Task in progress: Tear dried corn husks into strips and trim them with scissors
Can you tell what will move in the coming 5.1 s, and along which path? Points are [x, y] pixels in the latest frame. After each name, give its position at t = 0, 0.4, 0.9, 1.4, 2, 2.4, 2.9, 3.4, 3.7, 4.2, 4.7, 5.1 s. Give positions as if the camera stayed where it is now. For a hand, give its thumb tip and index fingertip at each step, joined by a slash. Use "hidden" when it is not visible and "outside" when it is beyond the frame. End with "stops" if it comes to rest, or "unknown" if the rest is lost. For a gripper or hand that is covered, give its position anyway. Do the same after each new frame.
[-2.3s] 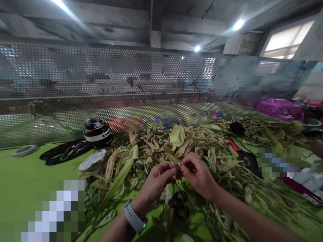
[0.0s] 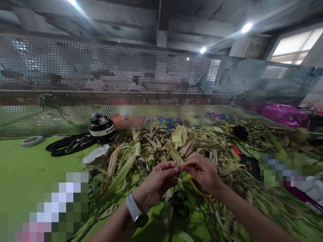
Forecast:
left hand: [181, 170]/[177, 170] [184, 169]/[181, 170] [186, 170]/[188, 172] [181, 169]/[178, 168] [181, 168]/[182, 171] [183, 169]/[186, 174] [181, 168]/[181, 168] [180, 168]/[178, 167] [181, 168]/[181, 170] [181, 168]/[182, 170] [183, 169]/[183, 170] [184, 170]/[180, 174]
right hand: [185, 168]/[184, 169] [187, 165]/[186, 167] [186, 164]/[187, 162] [187, 165]/[186, 164] [185, 166]/[184, 166] [185, 164]/[187, 161] [187, 160]/[189, 162] [185, 169]/[182, 167] [185, 167]/[185, 168] [184, 165]/[185, 166] [184, 164]/[185, 168] [185, 165]/[184, 161]

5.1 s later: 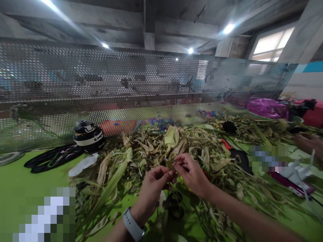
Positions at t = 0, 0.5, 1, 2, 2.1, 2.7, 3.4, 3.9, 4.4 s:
left hand: [175, 171]/[172, 175] [173, 169]/[170, 169] [173, 168]/[175, 174] [177, 173]/[174, 174] [176, 173]/[173, 174] [174, 172]/[171, 172] [175, 172]/[178, 171] [174, 172]/[177, 172] [175, 171]/[173, 172]
right hand: [176, 165]/[174, 162] [177, 168]/[174, 164] [177, 168]/[176, 168] [175, 164]/[178, 166] [175, 163]/[179, 166] [177, 170]/[173, 169] [176, 167]/[177, 166] [173, 170]/[177, 167] [173, 171]/[177, 168]

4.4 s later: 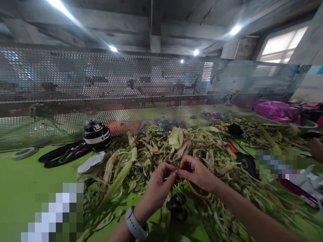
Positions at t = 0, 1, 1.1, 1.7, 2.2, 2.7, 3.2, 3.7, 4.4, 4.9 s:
twisted corn husk strip: [176, 166] [176, 167] [175, 166] [175, 169] [176, 168] [178, 169] [178, 170] [175, 174] [173, 181] [172, 181]
left hand: [179, 172]/[177, 173] [176, 169]/[173, 170] [177, 170]/[174, 171] [176, 170]/[176, 167] [176, 171]/[178, 171] [179, 171]/[179, 172] [178, 172]/[180, 170] [178, 173]/[177, 171] [173, 178]/[174, 180] [160, 232]/outside
right hand: [177, 172]/[182, 170] [183, 162]/[186, 162] [179, 169]/[181, 167] [179, 172]/[179, 169] [180, 170]/[179, 172] [179, 167]/[183, 177] [179, 164]/[184, 176] [179, 171]/[181, 177] [176, 180]/[178, 177] [179, 177]/[183, 179]

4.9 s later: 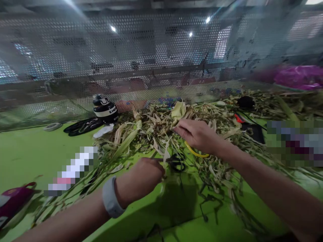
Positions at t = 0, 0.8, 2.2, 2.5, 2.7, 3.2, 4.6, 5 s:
left hand: [160, 175]/[161, 182] [171, 143]/[177, 141] [166, 139]/[170, 133] [168, 148]/[170, 137] [168, 143]/[170, 134] [168, 140]/[170, 134] [168, 137]/[172, 132] [174, 141]/[176, 137]
right hand: [176, 131]/[180, 134] [174, 130]/[174, 138] [171, 133]/[172, 141] [171, 134]/[176, 144] [171, 135]/[177, 144] [172, 138]/[174, 141] [175, 144]/[170, 141] [176, 132]/[179, 136]

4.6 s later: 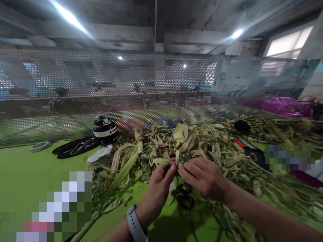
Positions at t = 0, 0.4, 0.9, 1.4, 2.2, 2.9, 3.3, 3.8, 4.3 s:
left hand: [178, 166]/[179, 159] [184, 171]/[184, 165] [183, 168]/[183, 165] [180, 168]/[185, 162] [177, 167]/[175, 151] [176, 166]/[171, 181] [176, 168]/[174, 178] stops
right hand: [184, 174]/[178, 170] [185, 160]/[188, 165] [184, 176]/[182, 175] [181, 180]/[177, 178] [180, 176]/[179, 167] [178, 174]/[181, 173] [178, 180]/[178, 164] [178, 179]/[176, 165] [180, 179]/[176, 168]

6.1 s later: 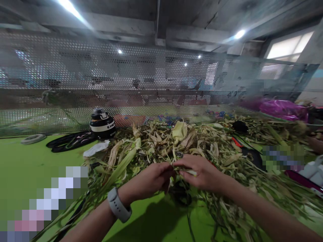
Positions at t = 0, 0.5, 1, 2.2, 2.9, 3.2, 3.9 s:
twisted corn husk strip: [175, 166] [176, 165] [176, 161] [178, 161] [175, 159] [170, 156] [172, 159]
left hand: [175, 172]/[175, 181] [176, 172]/[173, 181] [173, 162]/[173, 171] [176, 169]/[176, 180] [174, 163]/[174, 172] [174, 166]/[175, 174] [173, 170]/[176, 178]
right hand: [182, 173]/[173, 166] [181, 167]/[178, 167] [184, 161]/[181, 156] [181, 160]/[178, 159] [182, 157]/[183, 163] [181, 168]/[171, 159] [178, 169]/[172, 162]

